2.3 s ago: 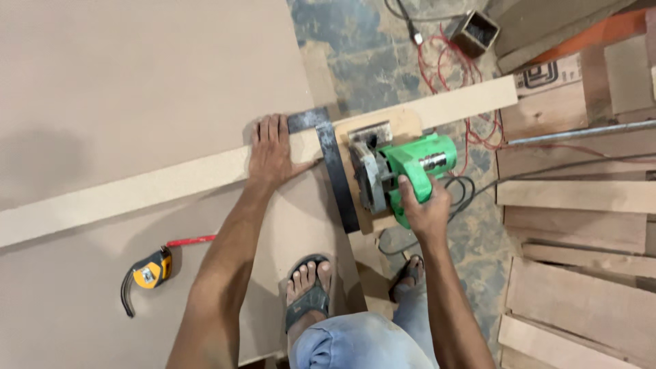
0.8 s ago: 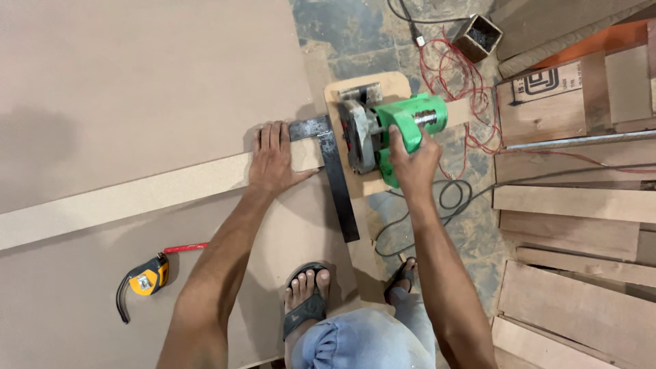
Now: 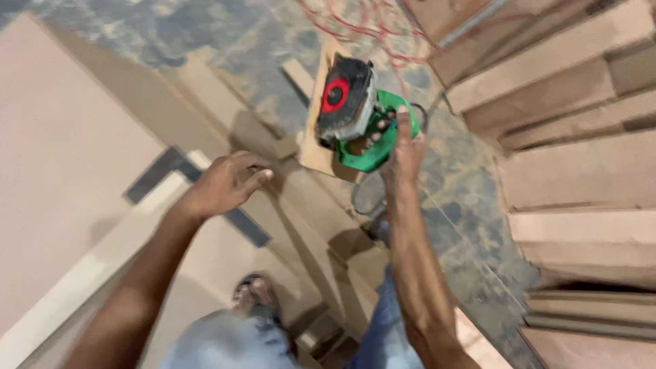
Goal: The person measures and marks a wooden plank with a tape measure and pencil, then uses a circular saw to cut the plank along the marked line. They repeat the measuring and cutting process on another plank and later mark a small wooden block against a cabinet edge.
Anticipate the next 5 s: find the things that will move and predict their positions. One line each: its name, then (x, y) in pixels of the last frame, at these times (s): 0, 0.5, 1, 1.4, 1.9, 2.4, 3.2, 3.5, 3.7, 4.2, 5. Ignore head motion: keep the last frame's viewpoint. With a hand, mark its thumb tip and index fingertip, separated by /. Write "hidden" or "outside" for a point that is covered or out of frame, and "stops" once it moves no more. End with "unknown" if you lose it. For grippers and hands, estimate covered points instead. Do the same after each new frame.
green circular saw: (354, 115) (472, 139) (468, 168) (466, 172) (471, 159) (465, 157) stops
long wooden plank: (92, 269) (92, 269) (92, 269) (92, 269) (92, 269) (92, 269) (92, 269) (92, 269) (104, 251) (308, 263) outside
black metal try square: (190, 174) (190, 174) (190, 174) (190, 174) (190, 174) (190, 174) (176, 133) (132, 117) (167, 119) hidden hidden
left hand: (269, 178)/(260, 163) (475, 152)/(465, 155) (488, 185)/(472, 180) (485, 194)/(482, 182) (452, 202)/(444, 197) (436, 187)/(427, 181) (226, 251)/(205, 267) (230, 250)/(210, 265) (230, 250)/(209, 264) (243, 274)/(236, 268) outside
right hand: (405, 109)/(392, 116) (521, 160)/(502, 158) (503, 176)/(485, 181) (485, 178)/(473, 178) (481, 168)/(470, 167) (441, 182)/(435, 184) (253, 155)/(247, 143) (175, 123)/(152, 108) (231, 186)/(195, 156) (466, 175)/(434, 128) unknown

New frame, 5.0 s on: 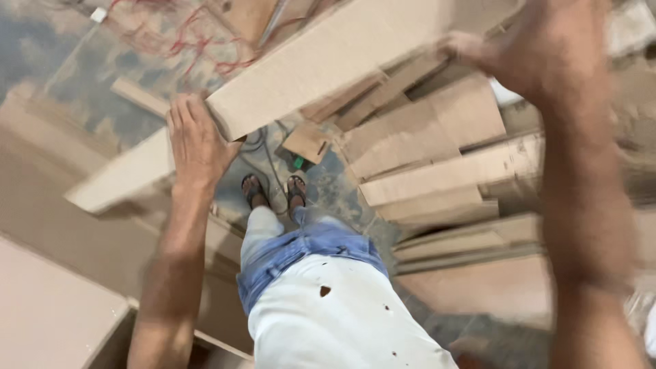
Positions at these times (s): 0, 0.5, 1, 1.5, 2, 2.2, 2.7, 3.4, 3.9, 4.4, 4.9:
long wooden plank: (297, 77) (486, 159) (513, 247) (559, 222) (535, 195) (539, 193) (581, 185) hidden hidden hidden hidden
left hand: (240, 137)/(208, 95) (453, 182)/(451, 124) (423, 202)/(434, 178) (433, 189)/(432, 174) (429, 188)/(422, 177) (420, 192)/(414, 183) (412, 184)/(405, 182) (336, 197)/(344, 202) (227, 226)/(244, 225) (119, 236)/(131, 231) (29, 253)/(18, 288)

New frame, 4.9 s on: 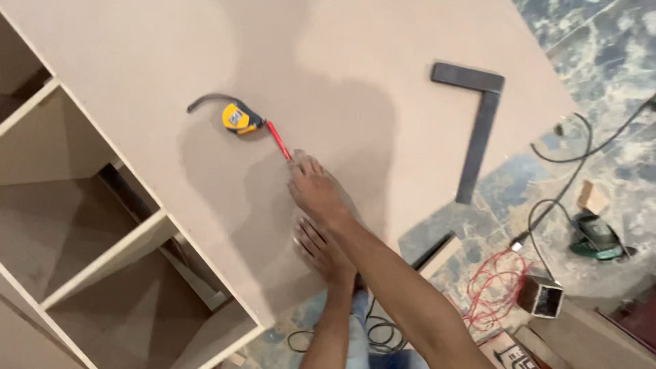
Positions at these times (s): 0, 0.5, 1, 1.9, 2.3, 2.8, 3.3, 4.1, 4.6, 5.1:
short wooden strip: (392, 246) (392, 246) (392, 246) (392, 246) (392, 246) (392, 246) (392, 246) (423, 223) (443, 228) (442, 229)
red pencil: (279, 141) (456, 94) (477, 36) (642, 148) outside outside (548, 176) (483, 214) (485, 230) (480, 228)
left hand: (346, 233)/(312, 219) (342, 231)/(313, 216) (365, 194)/(344, 185) (528, 242)/(529, 255) (562, 271)/(562, 290) outside (454, 206)/(442, 211) (429, 223)/(425, 215) (439, 225)/(438, 215) (436, 226)/(434, 216)
right hand: (293, 185)/(293, 164) (453, 140)/(449, 138) (438, 90)/(449, 82) (559, 170)/(567, 170) (625, 210)/(642, 197) outside (520, 169)/(522, 166) (465, 207)/(449, 199) (461, 222)/(452, 217) (458, 224)/(450, 220)

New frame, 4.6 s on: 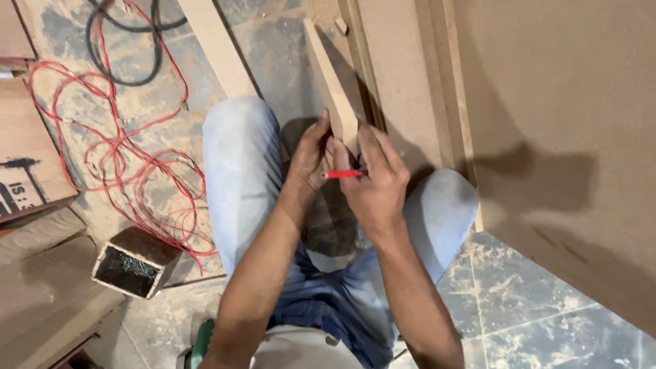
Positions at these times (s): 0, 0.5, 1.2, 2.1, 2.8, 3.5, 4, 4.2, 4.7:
short wooden strip: (333, 87) (335, 81) (400, 122) (366, 142) (385, 204) (385, 203) (377, 201) (375, 204) (400, 188)
red pencil: (342, 174) (346, 162) (405, 133) (468, 303) outside (388, 366) outside outside (466, 332)
left hand: (322, 113)/(345, 118) (322, 104)/(344, 107) (363, 140)/(319, 81) (311, 27)/(343, 57) (352, 69)/(383, 79) (357, 74)/(383, 76) (337, 69)/(383, 94) (321, 61)/(366, 97) (326, 67)/(365, 87)
right hand: (339, 142)/(360, 121) (342, 129)/(361, 107) (400, 124)/(431, 95) (433, 271)/(470, 269) (371, 307)/(417, 311) (365, 305)/(423, 304) (382, 310)/(422, 308) (400, 310)/(435, 311) (434, 274)/(479, 269)

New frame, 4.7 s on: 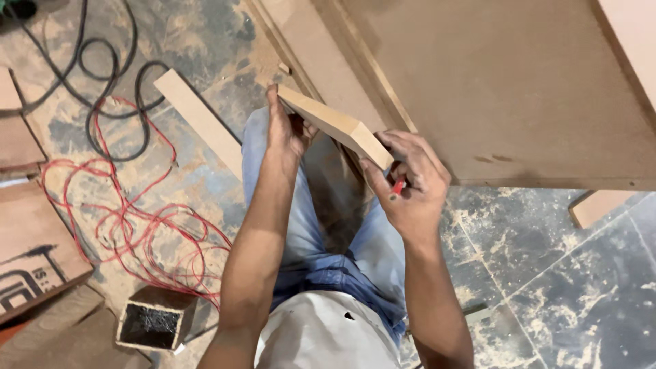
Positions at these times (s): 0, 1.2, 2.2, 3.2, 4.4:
short wooden strip: (333, 125) (595, 180) (552, 167) (478, 139) (484, 141)
red pencil: (398, 189) (625, 286) (654, 234) (445, 195) (447, 201)
left hand: (271, 83)/(305, 91) (437, 139)/(453, 180) (461, 186)/(456, 165) (473, 194)/(454, 164) (476, 199)/(454, 158)
right hand: (365, 160)/(383, 137) (610, 211)/(634, 206) (634, 191)/outside (437, 192)/(441, 190) (446, 194)/(446, 194)

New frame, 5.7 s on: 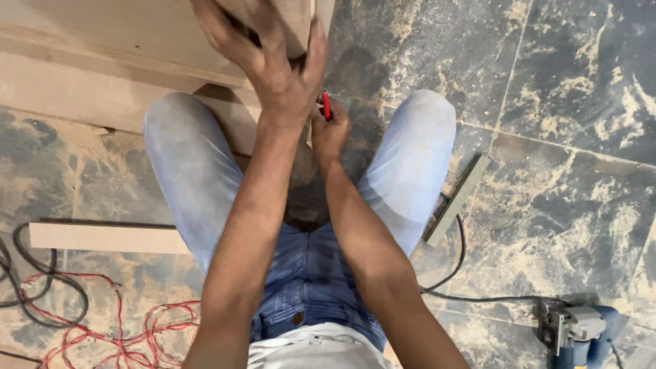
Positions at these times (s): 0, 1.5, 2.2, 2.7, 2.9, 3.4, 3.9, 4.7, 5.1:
short wooden strip: (282, 36) (279, 46) (268, 23) outside outside outside outside outside outside
left hand: (318, 32)/(260, 14) (284, 91)/(278, 88) (330, 25)/(261, 5) outside outside outside outside outside outside
right hand: (314, 106)/(320, 95) (310, 103)/(318, 91) (308, 102)/(318, 91) (309, 101)/(316, 100) (312, 103)/(316, 96) (313, 100)/(314, 100) (292, 61)/(290, 54) (278, 34)/(274, 25) (312, 93)/(307, 85)

